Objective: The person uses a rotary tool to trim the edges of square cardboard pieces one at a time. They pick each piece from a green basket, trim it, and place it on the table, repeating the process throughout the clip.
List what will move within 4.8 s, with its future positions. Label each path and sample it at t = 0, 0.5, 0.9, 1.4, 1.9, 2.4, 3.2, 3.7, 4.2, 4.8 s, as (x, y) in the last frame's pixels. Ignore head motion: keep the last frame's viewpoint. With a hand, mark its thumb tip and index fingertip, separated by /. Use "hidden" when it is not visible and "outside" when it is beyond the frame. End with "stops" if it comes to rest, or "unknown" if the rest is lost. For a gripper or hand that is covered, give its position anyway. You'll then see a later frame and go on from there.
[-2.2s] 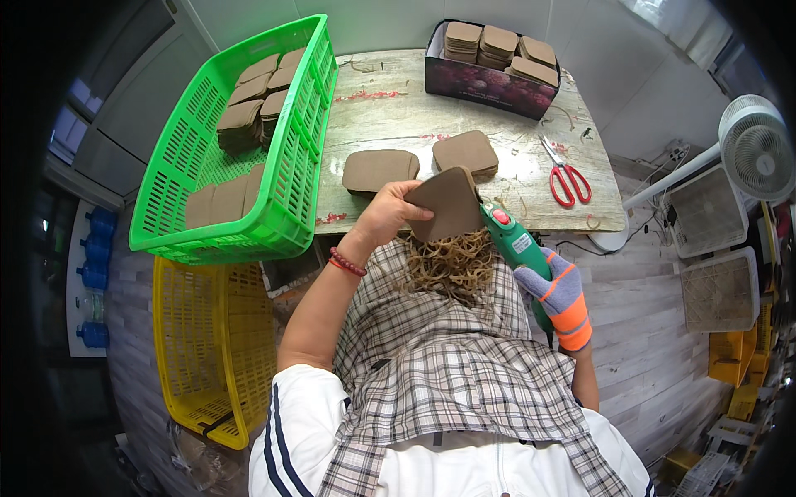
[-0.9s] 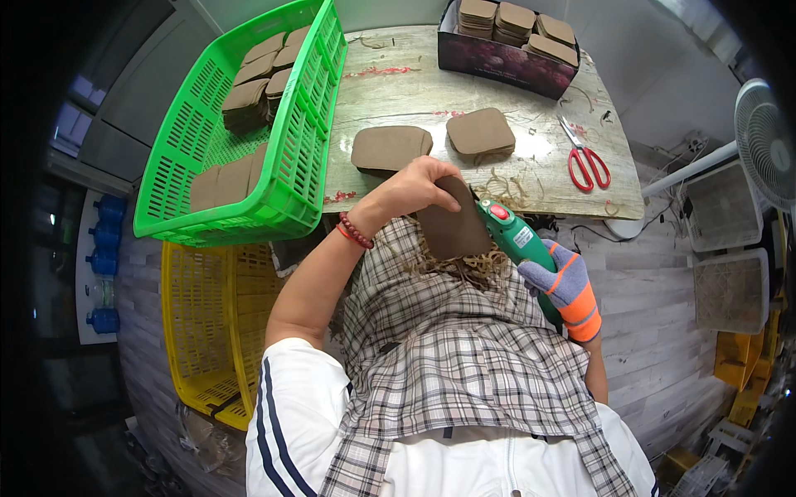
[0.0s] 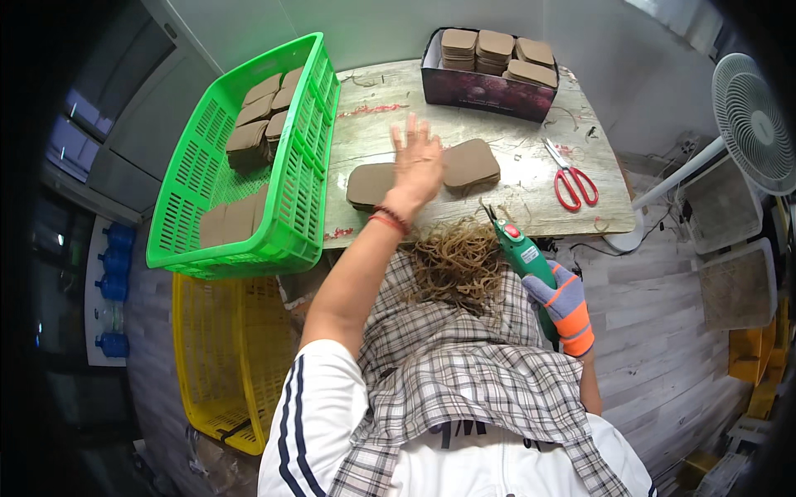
green electric cutter: (525, 257) (542, 252) (545, 253) (535, 246) (544, 243) (539, 252) (521, 259) (514, 264) (506, 267) (531, 255)
brown cardboard piece: (469, 163) (481, 179) (484, 184) (462, 166) (486, 191) (465, 209) (446, 231) (438, 226) (445, 244) (396, 186)
left hand: (439, 164)/(430, 138) (471, 194)/(461, 168) (474, 198)/(462, 177) (465, 179)/(457, 166) (489, 206)/(482, 188) (455, 220)/(459, 199) (431, 229)/(431, 213) (430, 213)/(427, 201) (443, 229)/(448, 205) (385, 177)/(379, 148)
right hand: (526, 280)/(529, 270) (541, 271)/(542, 269) (544, 271)/(545, 271) (532, 267)/(537, 264) (539, 263)/(543, 261) (538, 274)/(540, 265) (519, 280)/(522, 270) (515, 288)/(517, 276) (507, 291)/(512, 277) (529, 278)/(532, 269)

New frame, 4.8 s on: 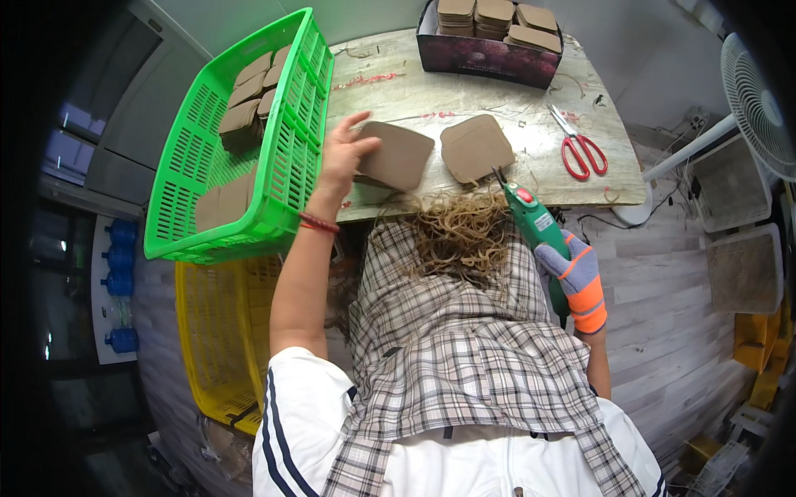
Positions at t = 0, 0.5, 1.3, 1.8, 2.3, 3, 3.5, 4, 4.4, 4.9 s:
green electric cutter: (539, 225) (553, 225) (547, 219) (559, 212) (533, 233) (515, 239) (508, 245) (508, 244) (538, 232) (546, 228)
brown cardboard piece: (394, 155) (374, 149) (374, 149) (374, 149) (374, 149) (374, 149) (374, 149) (374, 149) hidden hidden
brown cardboard piece: (476, 148) (488, 146) (485, 128) (505, 178) (456, 187) (423, 201) (433, 212) (448, 252) (382, 149) (382, 149)
brown cardboard piece: hidden hidden hidden (475, 139) (475, 139) (475, 139) (475, 139) (475, 139) (475, 139) (493, 145)
left hand: (382, 147)/(375, 118) (466, 164)/(462, 136) (480, 151)/(471, 134) (496, 194)/(494, 177) (435, 197)/(444, 175) (411, 191)/(410, 175) (429, 201)/(432, 187) (442, 232)/(455, 202) (372, 136)/(362, 110) (479, 158)/(465, 135)
right hand: (537, 249)/(539, 239) (550, 244)/(554, 242) (542, 242)/(549, 232) (553, 235)/(557, 234) (535, 260)/(538, 243) (521, 265)/(521, 254) (513, 272)/(516, 259) (513, 270)/(515, 255) (537, 254)/(537, 246) (544, 249)/(548, 242)

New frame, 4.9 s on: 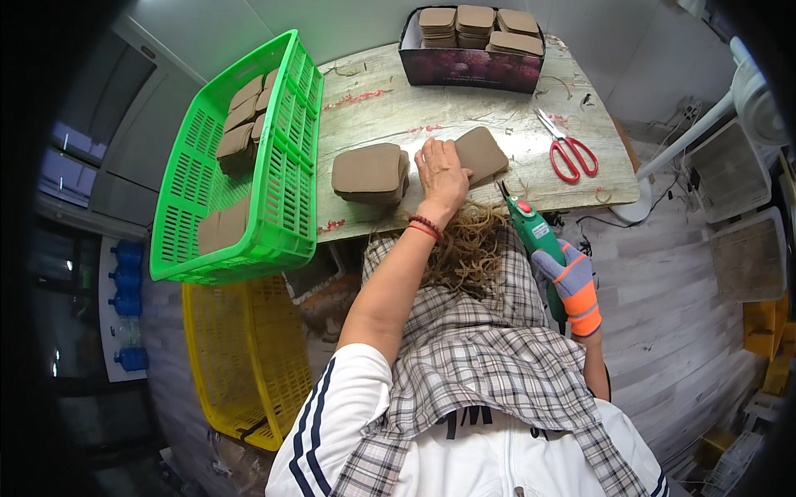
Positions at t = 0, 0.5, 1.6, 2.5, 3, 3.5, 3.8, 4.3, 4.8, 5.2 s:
green electric cutter: (536, 235) (541, 231) (551, 218) (520, 239) (510, 247) (504, 253) (495, 264) (525, 241) (513, 240) (501, 229)
brown cardboard piece: (478, 155) (472, 157) (486, 192) (448, 226) (421, 209) (444, 245) (449, 281) (370, 161) (371, 164) (365, 180)
left hand: (467, 169)/(452, 146) (463, 172)/(453, 167) (482, 204)/(479, 189) (433, 228)/(440, 210) (411, 197)/(409, 186) (445, 236)/(449, 222) (446, 260)/(451, 237) (354, 156)/(344, 134) (372, 175)/(361, 143) (365, 174)/(356, 162)
right hand: (535, 255)/(540, 248) (540, 249)/(543, 248) (550, 239)/(551, 241) (520, 264)/(524, 251) (515, 273)/(516, 261) (509, 279)/(512, 267) (504, 288)/(505, 268) (528, 263)/(531, 253) (512, 262)/(517, 253) (499, 251)/(507, 242)

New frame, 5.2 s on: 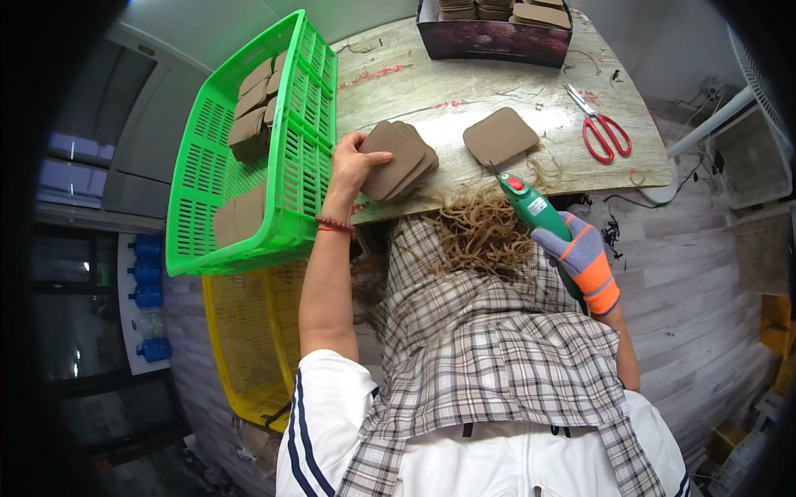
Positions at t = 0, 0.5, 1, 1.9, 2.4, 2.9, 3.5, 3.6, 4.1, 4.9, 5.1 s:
green electric cutter: (536, 211) (509, 202) (508, 192) (549, 199) (572, 203) (577, 207) (571, 203) (567, 202) (574, 196) (560, 214) (554, 215)
brown cardboard piece: (389, 159) (365, 162) (379, 170) (363, 145) (378, 142) stops
brown cardboard piece: (500, 137) (500, 137) (500, 137) (500, 137) (500, 137) (505, 138) (480, 118) (477, 110) (505, 130) (471, 165) (477, 183)
stack of brown cardboard pieces: (399, 163) (380, 161) (396, 163) (379, 148) (387, 152) stops
left hand: (389, 153)/(379, 141) (355, 149)/(353, 135) (369, 158)/(371, 139) (360, 130)/(366, 117) (375, 121)/(380, 99) (482, 148)/(468, 129) (480, 136)/(473, 126) (482, 129)/(473, 117) (508, 149)/(497, 134) (451, 175)/(455, 155) (457, 192)/(462, 170)
right hand: (534, 236)/(542, 225) (509, 224)/(518, 210) (505, 224)/(517, 196) (545, 226)/(554, 209) (568, 226)/(574, 216) (573, 227)/(578, 220) (569, 226)/(575, 223) (564, 226)/(570, 223) (571, 219)/(573, 215) (560, 244)/(566, 225) (555, 243)/(560, 227)

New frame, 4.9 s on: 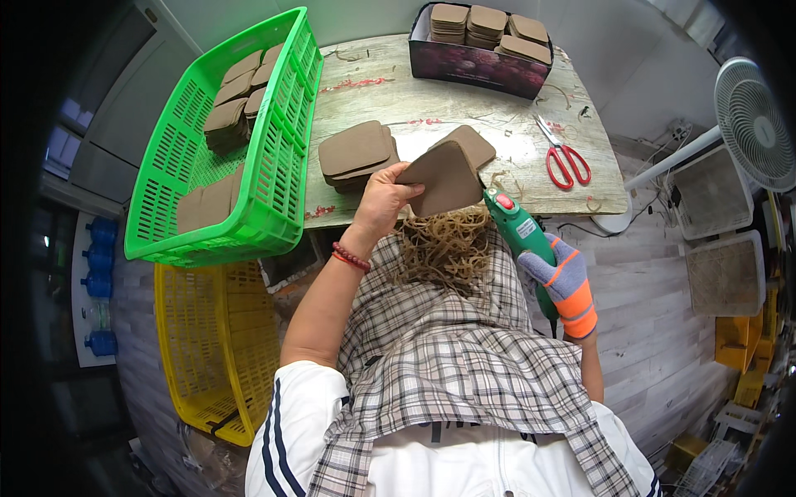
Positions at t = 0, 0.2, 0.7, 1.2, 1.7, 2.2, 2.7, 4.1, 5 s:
green electric cutter: (521, 231) (515, 231) (504, 241) (492, 249) (486, 248) (515, 232) (539, 232) (547, 215) (528, 230)
brown cardboard piece: (442, 179) (445, 197) (421, 217) (409, 210) (424, 245) (352, 143) stops
brown cardboard piece: (469, 144) (469, 144) (469, 144) (469, 144) (469, 144) (469, 144) (479, 153) (493, 176) (462, 204)
left hand: (421, 187)/(427, 169) (424, 204)/(431, 184) (402, 214)/(414, 200) (401, 195)/(401, 183) (426, 234)/(435, 217) (333, 141)/(321, 122) (463, 168)/(445, 144) (489, 191)/(483, 174) (443, 208)/(453, 192)
right hand: (520, 258)/(526, 242) (516, 256)/(520, 243) (506, 265)/(507, 255) (497, 276)/(498, 263) (489, 275)/(491, 257) (516, 256)/(517, 247) (537, 251)/(540, 247) (541, 236)/(543, 231) (523, 256)/(531, 241)

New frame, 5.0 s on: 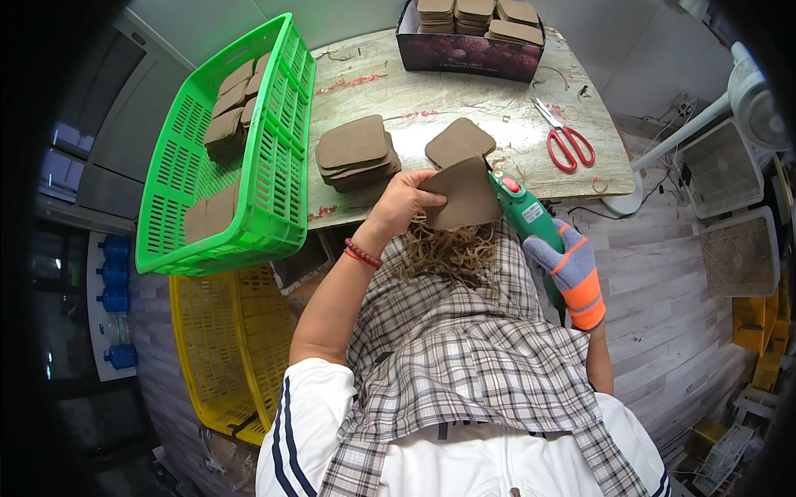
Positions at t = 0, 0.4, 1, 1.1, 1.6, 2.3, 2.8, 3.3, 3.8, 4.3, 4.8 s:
green electric cutter: (530, 216) (523, 223) (506, 231) (505, 231) (521, 219) (540, 215) (542, 217) (539, 208) (545, 205) (552, 204) (525, 223)
brown cardboard piece: (460, 194) (433, 188) (441, 211) (444, 219) (352, 136) stops
brown cardboard piece: (460, 142) (460, 142) (460, 142) (460, 142) (460, 142) (470, 142) (464, 144) (463, 116) (484, 129) (488, 173) (454, 192)
left hand: (443, 200)/(452, 183) (420, 177)/(417, 159) (440, 196)/(442, 181) (443, 203)/(447, 189) (332, 131)/(326, 115) (454, 158)/(440, 133) (457, 154)/(437, 134) (458, 134)/(450, 126) (480, 145)/(471, 133) (473, 185)/(472, 171) (434, 196)/(441, 180)
right hand: (526, 243)/(535, 227) (524, 249)/(526, 236) (511, 259)/(513, 245) (510, 256)/(512, 245) (522, 245)/(524, 234) (539, 238)/(543, 236) (542, 234)/(544, 237) (537, 227)/(541, 228) (539, 226)/(543, 227) (551, 225)/(551, 228) (525, 247)/(531, 233)

